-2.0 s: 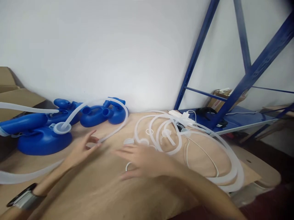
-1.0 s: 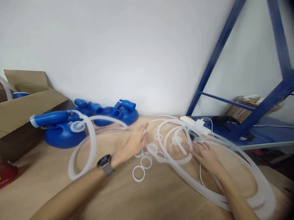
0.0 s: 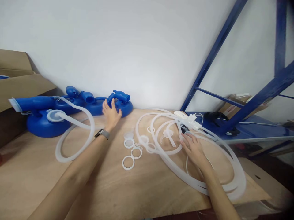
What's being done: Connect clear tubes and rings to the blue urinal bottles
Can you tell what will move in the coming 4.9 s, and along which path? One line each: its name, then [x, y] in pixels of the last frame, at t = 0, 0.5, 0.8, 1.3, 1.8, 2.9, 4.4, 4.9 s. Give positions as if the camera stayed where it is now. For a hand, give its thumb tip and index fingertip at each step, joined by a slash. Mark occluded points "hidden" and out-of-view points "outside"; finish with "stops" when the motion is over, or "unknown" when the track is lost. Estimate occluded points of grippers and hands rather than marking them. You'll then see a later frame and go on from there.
blue urinal bottle: [123, 109] [126, 117] [126, 118] [125, 119] [126, 119] [126, 119] [124, 123] [123, 124]
blue receiver cup with spout: [122, 97] [127, 103] [127, 105] [128, 105] [127, 105] [128, 106] [128, 108] [129, 109]
white plastic ring: [129, 143] [129, 143] [129, 143] [129, 144] [128, 146] [109, 110] stops
left hand: [120, 109]/[112, 99] [116, 112]/[113, 106] [116, 117]/[117, 111] [126, 147]/[125, 149] [129, 147]/[127, 146] [114, 113]/[113, 105] [115, 116]/[116, 110] [130, 173]/[130, 169]
right hand: [181, 141]/[180, 134] [175, 131]/[173, 128] [139, 120]/[143, 108] [131, 120]/[139, 108] unknown

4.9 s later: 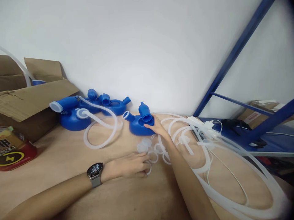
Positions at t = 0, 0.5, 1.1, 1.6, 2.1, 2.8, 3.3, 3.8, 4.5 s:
blue urinal bottle: [141, 126] [144, 126] [146, 126] [143, 126] [146, 122] stops
blue receiver cup with spout: [145, 112] [146, 113] [144, 111] [143, 111] [142, 119] [149, 116] [142, 130] [140, 124] [140, 114]
white plastic ring: [146, 168] [145, 165] hidden hidden [137, 127] [135, 113] hidden hidden [132, 119]
left hand: [147, 177]/[146, 172] [144, 167]/[151, 161] [143, 122]/[147, 119] [141, 123]/[145, 118] [138, 130]/[141, 125] [138, 122]/[141, 108] [136, 147]/[150, 119] [127, 115]/[132, 92] [141, 114]/[137, 113]
right hand: [144, 124]/[149, 114] [142, 126]/[150, 106] [147, 119]/[143, 108] [144, 120]/[150, 106] [149, 120]/[145, 113] [151, 123]/[149, 111] [141, 124]/[139, 124] [136, 130]/[137, 124] [147, 121]/[159, 102]

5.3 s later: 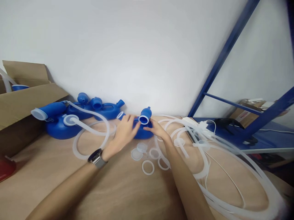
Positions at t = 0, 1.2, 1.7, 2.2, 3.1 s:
blue receiver cup with spout: [145, 116] [152, 118] [152, 118] [153, 119] [144, 126]
white plastic ring: [143, 120] [152, 123] [152, 123] [153, 125] [142, 126]
clear cap with strap: [142, 147] [129, 126] [118, 118] [119, 118] [136, 127]
left hand: [140, 122]/[138, 119] [128, 124]/[129, 123] [121, 119]/[118, 111] [125, 120]/[121, 112] [135, 134]/[142, 119]
right hand: [143, 127]/[144, 119] [154, 137]/[157, 134] [145, 129]/[146, 121] [147, 130]/[152, 113] [139, 135]/[137, 119]

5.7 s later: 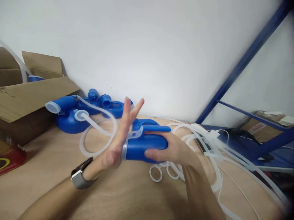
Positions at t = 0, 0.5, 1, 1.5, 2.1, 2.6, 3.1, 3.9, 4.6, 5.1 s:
blue receiver cup with spout: [145, 146] [144, 140] [148, 135] [150, 132] [151, 132] [148, 133] [147, 132] [163, 123] stops
clear cap with strap: [124, 149] [126, 144] hidden hidden hidden [129, 133] [128, 133] hidden hidden hidden
clear cap with strap: [146, 155] [146, 155] [146, 155] [146, 155] [146, 155] [146, 155] [146, 155] [146, 155] [140, 156] [136, 156]
right hand: [143, 155]/[138, 132] [140, 149]/[135, 127] [144, 140]/[139, 125] [143, 131]/[140, 120] [145, 138]/[141, 121] [142, 138]/[139, 123] [140, 137]/[137, 125] [163, 124]/[166, 119] [232, 139]/[224, 142] [191, 155]/[194, 148]

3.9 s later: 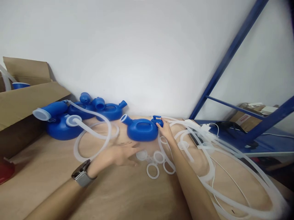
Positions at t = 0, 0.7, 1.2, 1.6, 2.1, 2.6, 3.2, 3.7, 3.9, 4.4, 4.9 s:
blue urinal bottle: [142, 130] [142, 130] [142, 130] [142, 130] [142, 130] [142, 130] [140, 129] [141, 130] [141, 131] [142, 133] [142, 136]
clear cap with strap: [142, 155] [136, 155] stops
clear corrugated tube with cap: [183, 145] [183, 145] [184, 145] [190, 119] [165, 131] [144, 131] [107, 109] [77, 106] [110, 117] [123, 125] [123, 133]
right hand: [157, 122]/[160, 117] [217, 130]/[212, 134] [185, 150]/[187, 143] [195, 122]/[194, 117] [185, 135]/[167, 118] [163, 125]/[150, 112] [144, 130]/[147, 119] [145, 130]/[147, 119] [146, 131]/[148, 120] [146, 133]/[148, 120] [146, 134]/[147, 123]

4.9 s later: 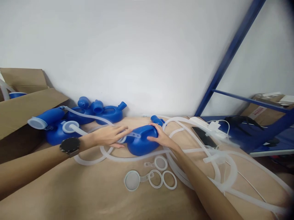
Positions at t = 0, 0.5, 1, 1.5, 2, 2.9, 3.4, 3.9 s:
left hand: [122, 146]/[131, 132] [124, 151]/[133, 138] [126, 135]/[125, 125] [132, 135]/[134, 132] [131, 130]/[129, 135] [131, 132]/[130, 134] stops
right hand: [147, 137]/[148, 125] [147, 143]/[147, 124] stops

